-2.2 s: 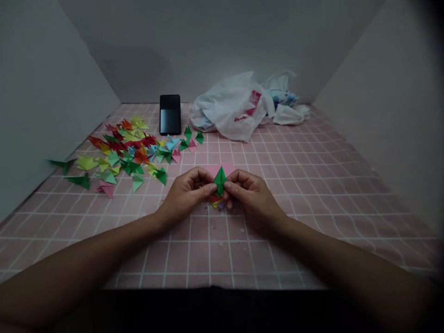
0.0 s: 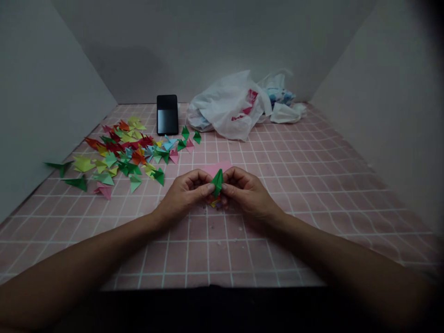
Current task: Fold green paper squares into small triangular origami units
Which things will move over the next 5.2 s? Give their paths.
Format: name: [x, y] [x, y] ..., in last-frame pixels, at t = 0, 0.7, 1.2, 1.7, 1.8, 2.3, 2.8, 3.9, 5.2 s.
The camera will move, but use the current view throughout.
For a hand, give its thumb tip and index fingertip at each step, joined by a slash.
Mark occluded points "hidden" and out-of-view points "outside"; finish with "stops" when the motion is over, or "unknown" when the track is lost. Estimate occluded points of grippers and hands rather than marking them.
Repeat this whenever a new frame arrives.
green origami paper: [217, 182] [216, 182] [216, 184] [210, 184] [213, 183] [218, 184] [217, 186] [215, 187] [212, 192]
left hand: [218, 188]/[213, 186] [219, 188]/[214, 184] [217, 187]/[210, 192] [215, 189]/[209, 190] [215, 187]/[208, 189] [221, 188]/[211, 194] [222, 191]/[215, 196] [222, 190]/[217, 193] [218, 189]/[209, 196]
right hand: [216, 185]/[223, 186] [216, 184]/[223, 186] [217, 182]/[223, 188] [214, 192]/[219, 178] [216, 189]/[221, 176] [217, 190]/[221, 182] [219, 189]/[225, 178] [218, 191]/[227, 191] [217, 185]/[221, 197]

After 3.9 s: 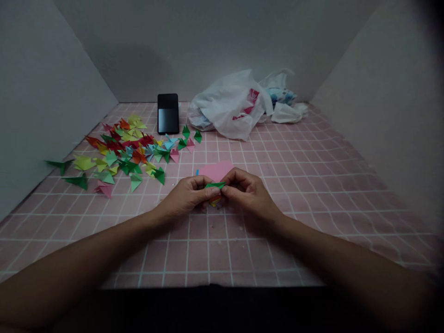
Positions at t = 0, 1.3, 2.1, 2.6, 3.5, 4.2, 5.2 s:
left hand: [223, 190]/[217, 193] [219, 188]/[210, 196] [220, 189]/[211, 197] [220, 190]/[212, 195] [215, 184]/[212, 189] [215, 185]/[207, 196] [216, 185]/[211, 188]
right hand: [219, 190]/[228, 190] [218, 184]/[222, 196] [216, 189]/[222, 193] [216, 187]/[221, 190] [220, 184]/[225, 190] [215, 186]/[221, 194] [223, 173]/[218, 189]

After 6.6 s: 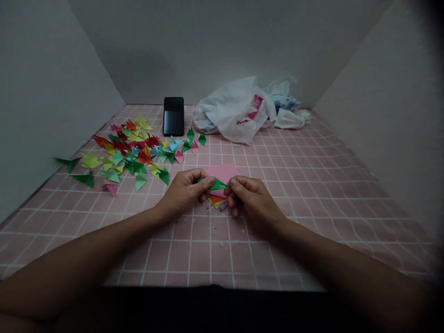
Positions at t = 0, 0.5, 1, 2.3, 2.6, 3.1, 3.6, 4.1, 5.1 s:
left hand: [218, 180]/[209, 190] [216, 176]/[207, 189] [216, 175]/[214, 174] [219, 184]/[215, 184] [217, 182]/[213, 189] [223, 189]/[218, 193] [220, 188]/[215, 175] [221, 191]/[217, 180] [221, 190]/[219, 196]
right hand: [227, 179]/[226, 194] [222, 184]/[228, 197] [225, 180]/[230, 194] [220, 186]/[220, 195] [218, 191]/[219, 203] [221, 188]/[220, 200] [222, 184]/[227, 196] [221, 187]/[226, 191] [222, 187]/[224, 195]

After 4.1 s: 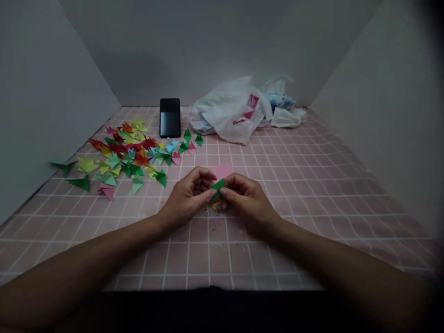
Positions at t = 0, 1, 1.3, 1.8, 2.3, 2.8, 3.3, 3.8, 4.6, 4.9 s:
green origami paper: [217, 190] [220, 186] [216, 195] [215, 200] [217, 199] [218, 200] [218, 202] [217, 203] [218, 206] [216, 202]
left hand: [218, 193]/[214, 181] [218, 192]/[216, 197] [216, 192]/[215, 183] [218, 191]/[214, 185] [215, 189]/[214, 189] [216, 190]/[213, 191] [216, 191]/[214, 193] [216, 192]/[214, 194] [219, 190]/[215, 196] [215, 186]/[213, 191]
right hand: [218, 188]/[223, 192] [219, 188]/[221, 196] [216, 193]/[223, 201] [216, 193]/[221, 201] [218, 193]/[223, 200] [218, 187]/[223, 197] [215, 190]/[221, 198] [216, 192]/[220, 201] [217, 192]/[224, 202] [217, 190]/[219, 200]

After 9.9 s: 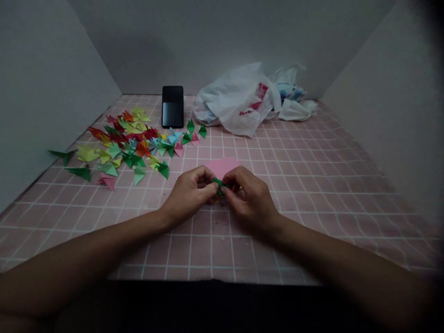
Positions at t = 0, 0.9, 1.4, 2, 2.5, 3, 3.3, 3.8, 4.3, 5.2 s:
left hand: [222, 187]/[217, 186] [221, 188]/[215, 189] [220, 188]/[216, 190] [224, 185]/[221, 188] [222, 184]/[221, 186] [221, 182]/[218, 186] [221, 184]/[218, 187] [222, 184]/[220, 188] [221, 180]/[220, 186] [219, 173]/[220, 182]

